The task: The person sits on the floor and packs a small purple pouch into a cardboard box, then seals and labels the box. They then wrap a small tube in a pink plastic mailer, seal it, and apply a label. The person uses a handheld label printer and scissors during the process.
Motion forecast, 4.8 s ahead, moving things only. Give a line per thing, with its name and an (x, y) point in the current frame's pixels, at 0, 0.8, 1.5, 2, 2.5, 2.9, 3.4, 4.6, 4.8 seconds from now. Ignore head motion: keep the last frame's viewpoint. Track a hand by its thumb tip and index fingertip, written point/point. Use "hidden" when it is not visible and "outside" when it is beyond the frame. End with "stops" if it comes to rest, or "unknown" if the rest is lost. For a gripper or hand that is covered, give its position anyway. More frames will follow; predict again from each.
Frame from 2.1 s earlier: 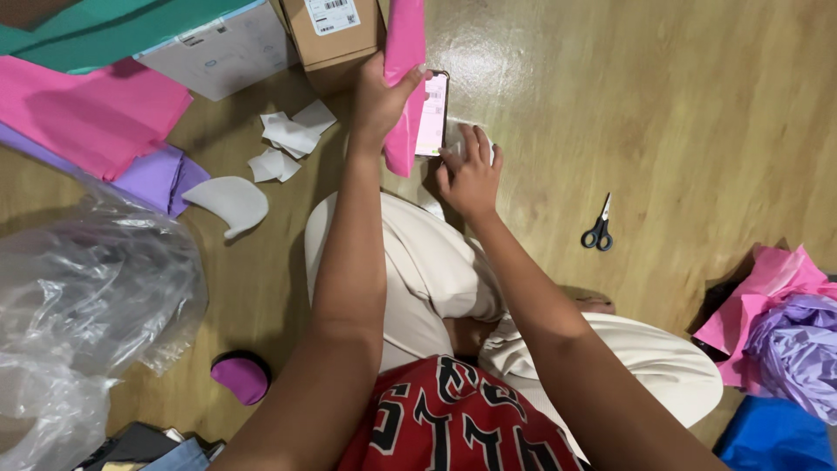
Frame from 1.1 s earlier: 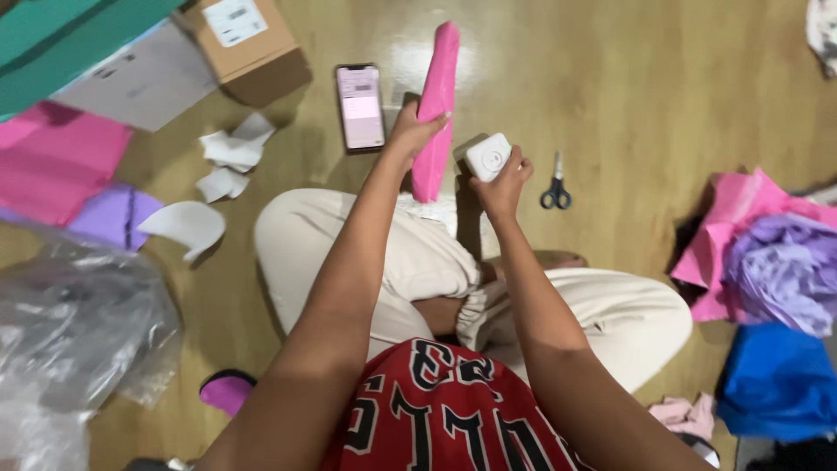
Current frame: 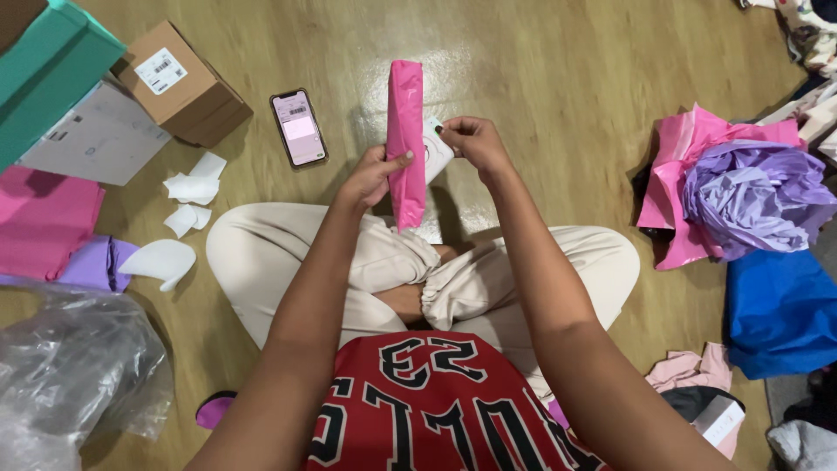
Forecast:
pink plastic mailer package: (407, 143) (409, 127) (393, 97) (398, 102) (398, 100) (393, 95) (392, 98) (363, 115) (409, 135)
small white label printer: (435, 144) (443, 148) (431, 118) (430, 122) (433, 121) (428, 118) (427, 121) (391, 133) (378, 136)
white barcode shipping label: hidden (463, 134) (448, 108) (444, 111) (448, 109) (448, 106) (446, 110) (460, 128) (458, 126)
left hand: (408, 154)/(414, 149) (416, 132)/(404, 113) (437, 156)/(419, 86) (430, 161)/(420, 90) (430, 159)/(420, 88) (430, 153)/(417, 87) (427, 154)/(418, 90) (384, 134)/(381, 112) (414, 131)/(431, 135)
right hand: (443, 132)/(441, 130) (472, 136)/(468, 133) (456, 107)/(453, 106) (452, 108)/(451, 108) (461, 103)/(459, 105) (462, 97)/(461, 100) (455, 92)/(454, 90) (463, 112)/(456, 106) (457, 112)/(447, 94)

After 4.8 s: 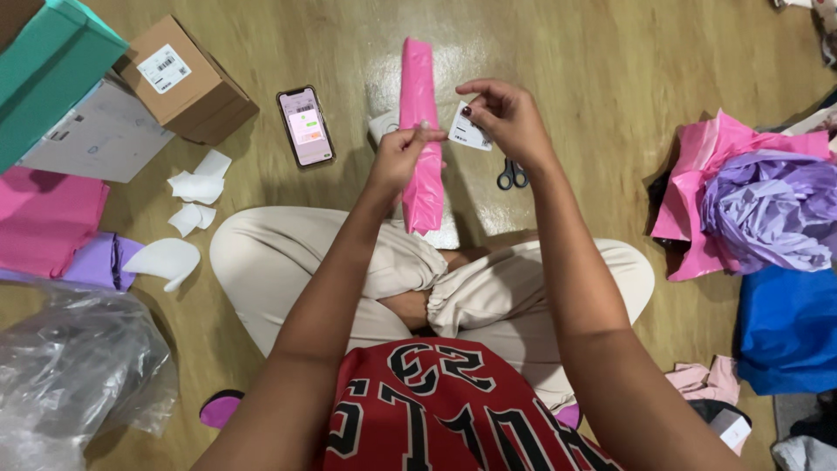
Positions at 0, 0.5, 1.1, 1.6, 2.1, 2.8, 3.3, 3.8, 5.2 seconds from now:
pink plastic mailer package: (420, 135) (431, 131) (424, 128) (429, 123) (433, 116) (434, 109) (339, 106) (100, 211) (458, 143)
white barcode shipping label: (471, 127) (482, 130) (460, 115) (457, 123) (461, 125) (464, 127) (443, 100) (327, 120) (516, 110)
white label backing paper: hidden hidden hidden hidden hidden hidden (397, 110) (168, 195) (199, 189)
left hand: (425, 130)/(443, 135) (455, 145)/(457, 140) (448, 133)/(450, 129) (453, 130)/(456, 126) (457, 127)/(458, 126) (460, 128)/(458, 124) (370, 115)/(368, 109) (139, 197)/(134, 198) (470, 160)/(428, 70)
right hand: (470, 112)/(460, 93) (475, 116)/(468, 94) (462, 136)/(464, 130) (465, 132)/(466, 127) (470, 132)/(470, 123) (476, 131)/(473, 124) (474, 106)/(465, 108) (360, 111)/(354, 116) (538, 108)/(536, 96)

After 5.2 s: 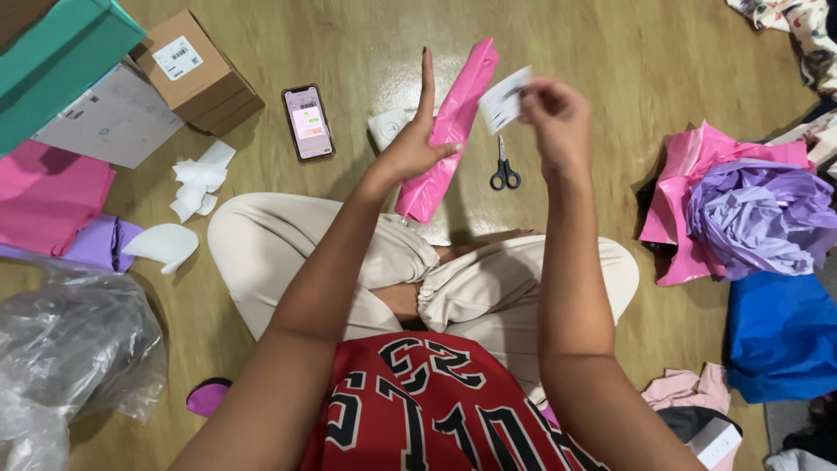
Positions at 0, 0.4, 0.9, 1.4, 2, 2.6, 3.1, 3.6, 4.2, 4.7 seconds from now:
pink plastic mailer package: (450, 128) (452, 125) (451, 118) (460, 123) (446, 108) (403, 93) (399, 119) (275, 92) (160, 45) (160, 45)
white barcode shipping label: (505, 101) (458, 127) (453, 130) (458, 134) (443, 121) (411, 104) (400, 118) (273, 95) (151, 38) (151, 38)
left hand: (461, 148)/(424, 56) (473, 158)/(422, 58) (444, 125)/(427, 62) (451, 148)/(437, 72) (452, 121)/(439, 85) (402, 57)/(403, 48) (360, 78)/(365, 73) (276, 67)/(293, 76) (220, 114)/(208, 96) (433, 160)/(426, 115)
right hand: (524, 99)/(523, 88) (472, 121)/(471, 115) (458, 119)/(458, 110) (451, 111)/(456, 104) (463, 110)/(456, 103) (430, 159)/(431, 139) (453, 152)/(453, 144) (340, 130)/(334, 109) (293, 88)/(293, 71) (460, 174)/(482, 130)

